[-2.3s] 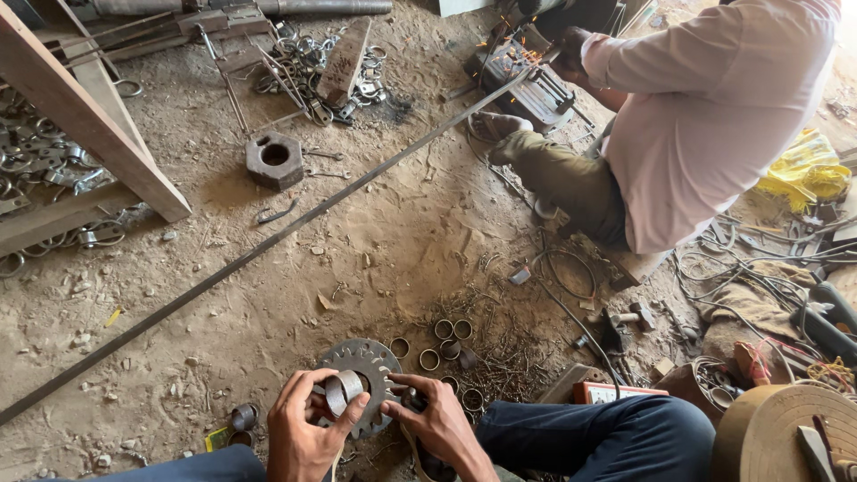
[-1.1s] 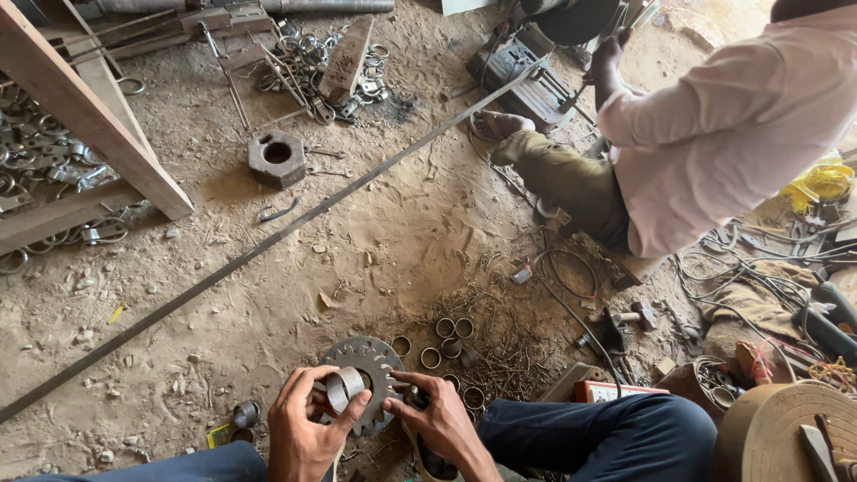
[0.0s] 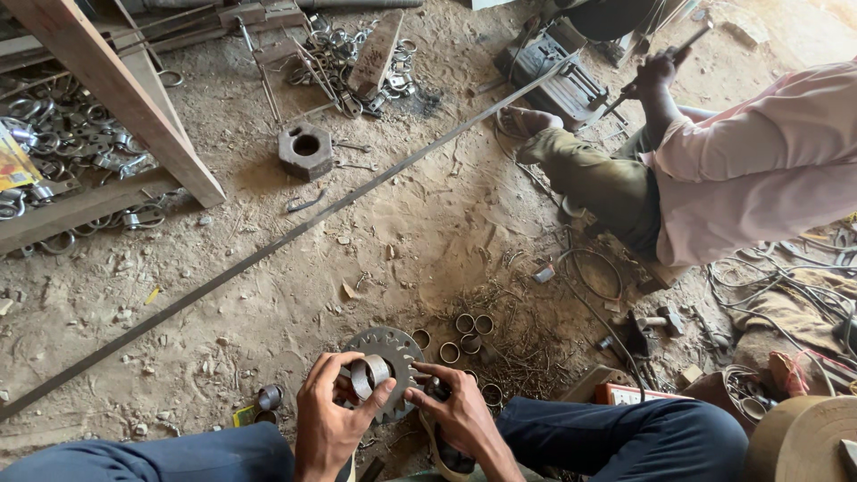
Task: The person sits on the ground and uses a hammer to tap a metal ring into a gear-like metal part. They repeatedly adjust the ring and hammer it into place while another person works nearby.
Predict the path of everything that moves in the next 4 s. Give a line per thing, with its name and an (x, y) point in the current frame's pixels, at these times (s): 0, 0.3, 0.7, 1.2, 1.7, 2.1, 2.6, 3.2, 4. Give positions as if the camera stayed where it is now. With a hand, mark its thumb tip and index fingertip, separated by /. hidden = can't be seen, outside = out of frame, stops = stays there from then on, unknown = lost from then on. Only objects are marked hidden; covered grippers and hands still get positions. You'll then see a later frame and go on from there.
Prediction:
wide metal ring: (370, 375) (368, 375) (371, 368) (374, 370) (373, 371) (371, 369) (365, 352) (365, 345) (368, 344)
round-headed metal punch rod: (437, 387) (435, 386) (440, 379) (443, 383) (441, 382) (439, 384) (448, 370) (464, 357) (400, 316)
left hand: (391, 380)/(362, 360) (391, 379)/(361, 358) (391, 377)/(362, 351) (396, 377)/(363, 353) (396, 376)/(364, 351) (394, 377)/(362, 352) (375, 362)/(349, 324) (364, 367)/(360, 323) (356, 361)/(375, 319)
right hand: (404, 395)/(414, 365) (407, 395)/(416, 364) (411, 390)/(419, 357) (412, 391)/(419, 357) (409, 391)/(418, 359) (409, 392)/(417, 360) (424, 380)/(437, 366) (444, 361)/(448, 347) (399, 318)/(406, 290)

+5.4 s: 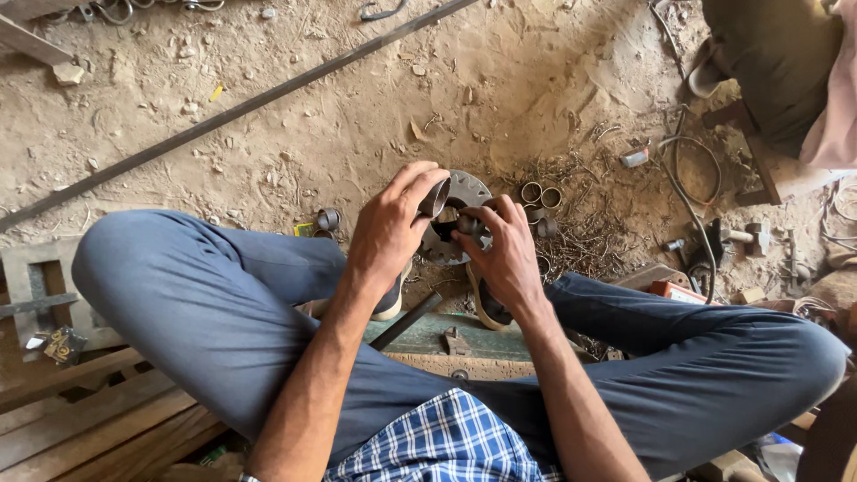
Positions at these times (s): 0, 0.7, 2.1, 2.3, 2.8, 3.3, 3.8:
wide metal ring: (434, 195) (437, 200) (451, 209) (452, 204) (453, 202) (454, 193) (470, 224)
left hand: (430, 219)/(443, 170) (433, 221)/(446, 174) (441, 226)/(463, 185) (451, 229)/(456, 179) (450, 223)/(460, 179) (465, 222)/(448, 167) (462, 247)/(481, 200)
right hand: (455, 238)/(466, 211) (458, 234)/(467, 200) (460, 235)/(458, 222) (464, 233)/(466, 221) (482, 224)/(481, 219) (511, 207)/(513, 179) (485, 218)/(491, 210)

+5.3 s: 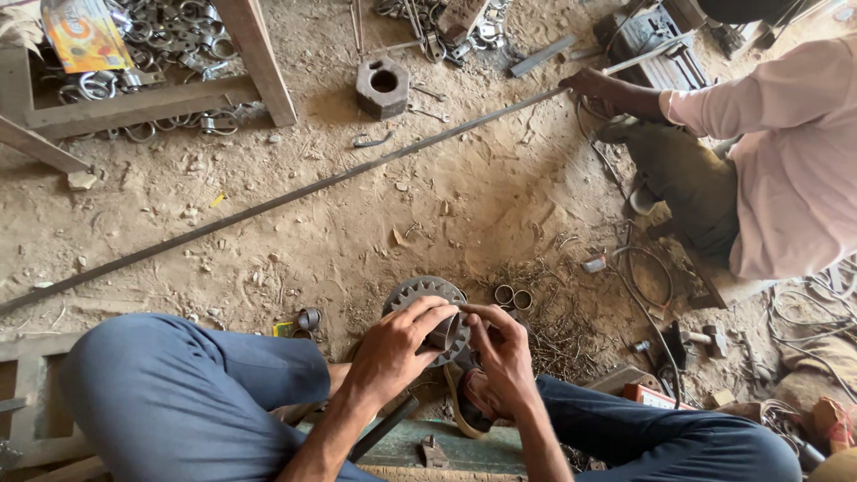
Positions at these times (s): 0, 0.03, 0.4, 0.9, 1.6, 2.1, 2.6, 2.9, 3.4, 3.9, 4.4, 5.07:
left hand: (442, 353)/(453, 308) (442, 353)/(453, 308) (444, 363)/(455, 311) (446, 362)/(455, 309) (446, 365)/(455, 313) (457, 366)/(453, 313) (459, 345)/(453, 304) (461, 346)/(452, 310) (459, 344)/(454, 310) (462, 350)/(449, 312) (462, 348)/(453, 312) (465, 359)/(449, 312)
right hand: (467, 319)/(459, 306) (465, 321)/(459, 304) (461, 328)/(463, 315) (463, 327)/(462, 321) (462, 327)/(461, 318) (466, 326)/(463, 316) (464, 327)/(462, 315) (460, 326)/(459, 319) (461, 326)/(458, 318) (457, 330)/(457, 318) (460, 332)/(454, 327) (457, 329)/(457, 316)

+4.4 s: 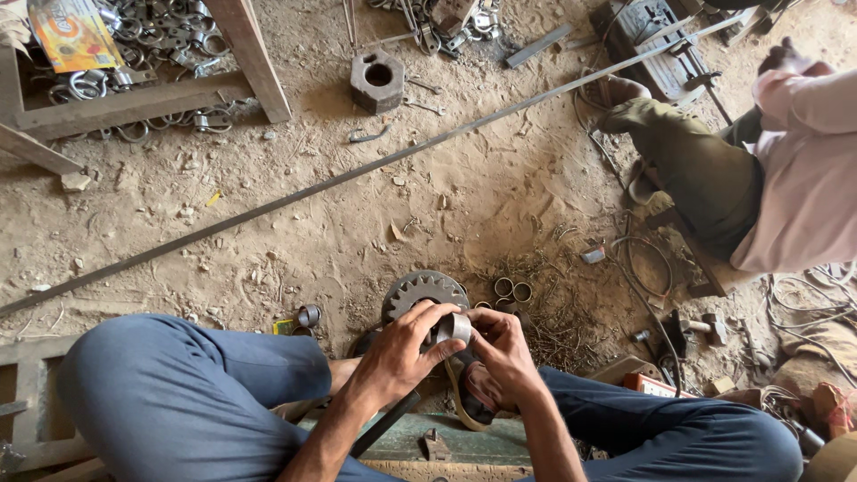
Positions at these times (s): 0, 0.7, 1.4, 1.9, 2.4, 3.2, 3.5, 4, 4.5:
wide metal ring: (454, 331) (453, 331) (454, 324) (432, 305) (441, 316) (449, 317) stops
left hand: (465, 345)/(455, 309) (467, 356)/(451, 310) (466, 347)/(449, 307) (405, 285)/(438, 293) (427, 299)/(448, 301) (445, 309)/(451, 297) (446, 308)/(453, 295) stops
right hand: (462, 329)/(456, 324) (459, 326)/(459, 313) (462, 321)/(461, 316) (501, 300)/(507, 278) (459, 318)/(457, 302) (463, 315)/(460, 315) (468, 311)/(464, 313) stops

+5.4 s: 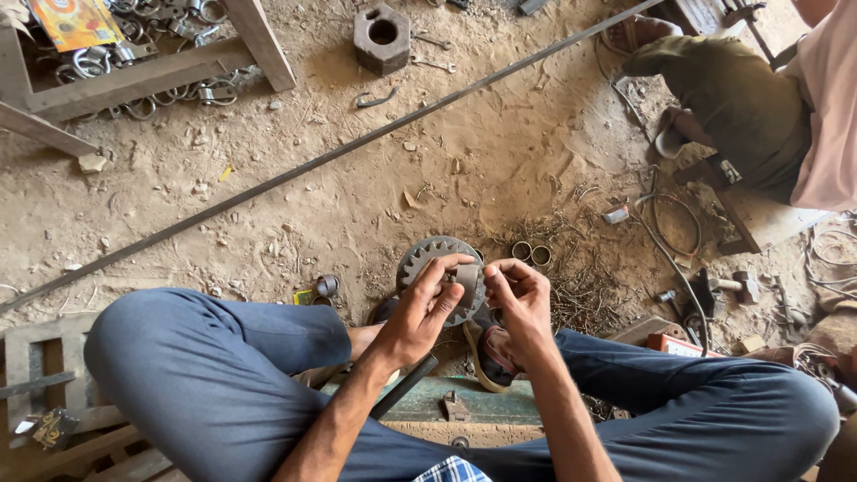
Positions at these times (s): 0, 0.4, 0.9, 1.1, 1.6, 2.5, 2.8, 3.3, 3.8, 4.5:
wide metal ring: (466, 284) (467, 284) (425, 256) (440, 266) (460, 294) stops
left hand: (460, 285)/(471, 261) (459, 292)/(470, 261) (400, 260)/(420, 234) (424, 273)/(437, 248) (455, 302)/(465, 274) (462, 305)/(460, 271) (463, 308)/(458, 270) (469, 314)/(460, 274) (459, 299)/(463, 267) (450, 285)/(465, 265)
right hand: (486, 270)/(483, 274) (491, 267)/(485, 276) (557, 258)/(567, 238) (537, 260)/(552, 240) (469, 286)/(470, 283) (471, 284)/(468, 277) (467, 282)/(473, 270) (467, 282)/(473, 276) (472, 276)/(472, 271) (475, 279)/(471, 284)

